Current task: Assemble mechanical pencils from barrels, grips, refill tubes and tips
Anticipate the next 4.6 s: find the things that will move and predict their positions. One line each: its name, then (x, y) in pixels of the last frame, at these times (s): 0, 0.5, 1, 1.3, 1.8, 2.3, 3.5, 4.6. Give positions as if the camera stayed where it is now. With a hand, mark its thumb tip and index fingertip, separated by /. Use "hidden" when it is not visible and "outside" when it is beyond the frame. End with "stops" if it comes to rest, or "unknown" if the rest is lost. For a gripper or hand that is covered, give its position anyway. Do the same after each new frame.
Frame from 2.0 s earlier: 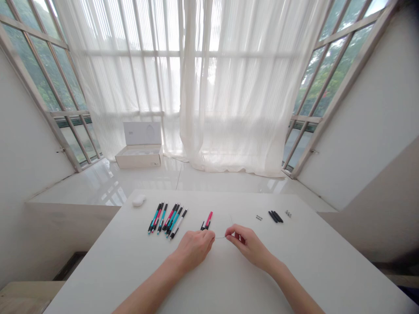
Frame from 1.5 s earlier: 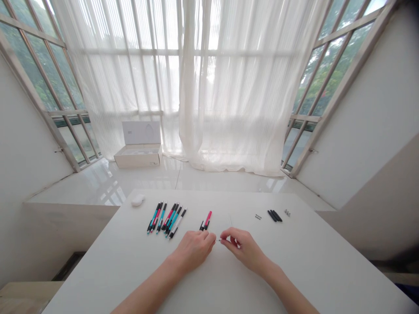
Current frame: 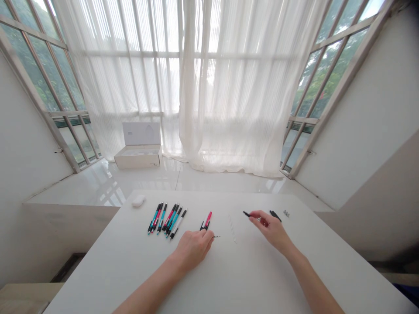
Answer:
black pencil grip: (249, 215) (225, 236) (221, 239) (221, 239) stops
left hand: (210, 240)/(210, 242) (211, 239)/(210, 242) (212, 242)/(218, 237) (214, 244)/(217, 243) (216, 246)/(215, 246) (212, 241)/(213, 243) (212, 241)/(212, 243) (213, 245)/(214, 246)
right hand: (250, 218)/(249, 218) (228, 239)/(227, 240) (223, 242)/(220, 243) (222, 241)/(222, 243) (224, 238)/(222, 244) (224, 243)/(223, 245) (224, 243)/(221, 240) (282, 210)/(282, 211)

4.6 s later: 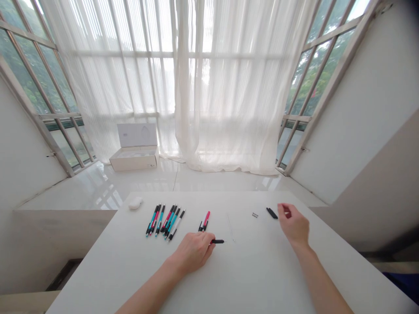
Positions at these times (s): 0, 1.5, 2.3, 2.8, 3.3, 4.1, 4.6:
silver cone tip: hidden (229, 235) (227, 242) stops
right hand: (279, 207)/(279, 208) (230, 237)/(229, 237) (229, 240)/(230, 251) (228, 242)/(229, 248) (228, 244)/(230, 253) (228, 245)/(229, 254) (226, 241)/(236, 257)

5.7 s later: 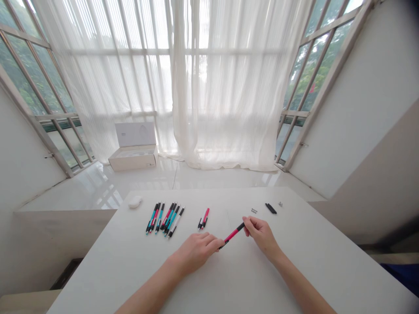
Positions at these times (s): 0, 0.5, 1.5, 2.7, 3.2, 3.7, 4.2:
pink pencil barrel: (230, 236) (232, 232) (181, 219) (180, 223) stops
black pencil grip: (241, 227) (242, 224) (187, 210) stops
left hand: (217, 249)/(222, 248) (214, 248)/(224, 244) (183, 222)/(186, 219) unknown
right hand: (242, 218)/(249, 236) (245, 216)/(252, 234) (234, 224)/(241, 236) (232, 222)/(233, 221) (229, 225)/(231, 222) (231, 226)/(231, 226) (235, 225)/(232, 226)

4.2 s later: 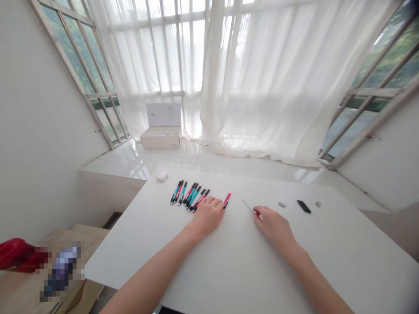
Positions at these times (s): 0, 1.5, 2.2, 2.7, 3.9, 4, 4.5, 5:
white pencil barrel: (221, 202) (231, 212) (230, 217) (228, 218) (224, 216) stops
thin refill tube: (249, 207) (262, 207) (249, 216) (238, 219) (236, 216) stops
small metal spring: (282, 206) (282, 206) (282, 206) (282, 206) (281, 204) (280, 204) (247, 213) (242, 217)
left hand: (224, 211)/(225, 208) (228, 215)/(233, 214) (229, 219)/(231, 221) (231, 221)/(231, 222) (225, 217)/(224, 222) stops
right hand: (257, 213)/(254, 214) (254, 209)/(251, 210) (245, 216)/(245, 219) (240, 219)/(240, 222) (283, 207)/(279, 207) (283, 207)/(279, 207) (252, 213)/(249, 215) (246, 217)/(243, 220)

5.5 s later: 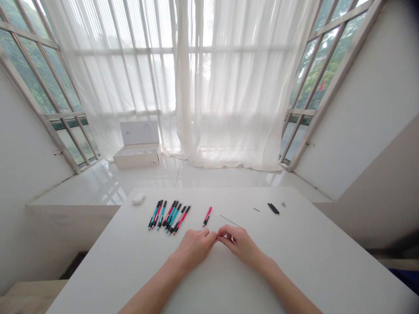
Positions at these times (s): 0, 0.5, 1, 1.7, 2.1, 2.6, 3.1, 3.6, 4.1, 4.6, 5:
black pencil grip: (272, 208) (272, 208) (261, 205) (223, 228) (223, 228) (220, 232) stops
right hand: (219, 237)/(218, 240) (272, 211)/(271, 207) (261, 208)/(260, 208) (227, 231)/(224, 231) (228, 229)/(225, 230) (224, 234)/(221, 235) stops

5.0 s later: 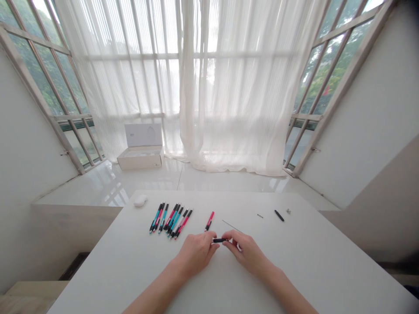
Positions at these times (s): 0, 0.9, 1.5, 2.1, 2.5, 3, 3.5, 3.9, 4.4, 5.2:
silver cone tip: hidden hidden (291, 212) (242, 220) (226, 234) (226, 239) (226, 239) (226, 240) (228, 242) (230, 238)
left hand: (215, 245)/(215, 242) (214, 244)/(213, 245) (214, 245)/(214, 246) (211, 239)/(215, 240) (212, 240)/(215, 240) (214, 242)/(216, 244) (213, 242)/(216, 244) (214, 242)/(217, 245) (215, 246)/(216, 247) (214, 244)/(224, 241)
right hand: (225, 242)/(223, 243) (244, 224)/(242, 222) (287, 212)/(290, 212) (246, 219)/(245, 218) (228, 235)/(227, 236) (227, 237)/(229, 248) (227, 239)/(228, 246) (227, 240)/(229, 249) (228, 238)/(232, 250) (230, 233)/(237, 250)

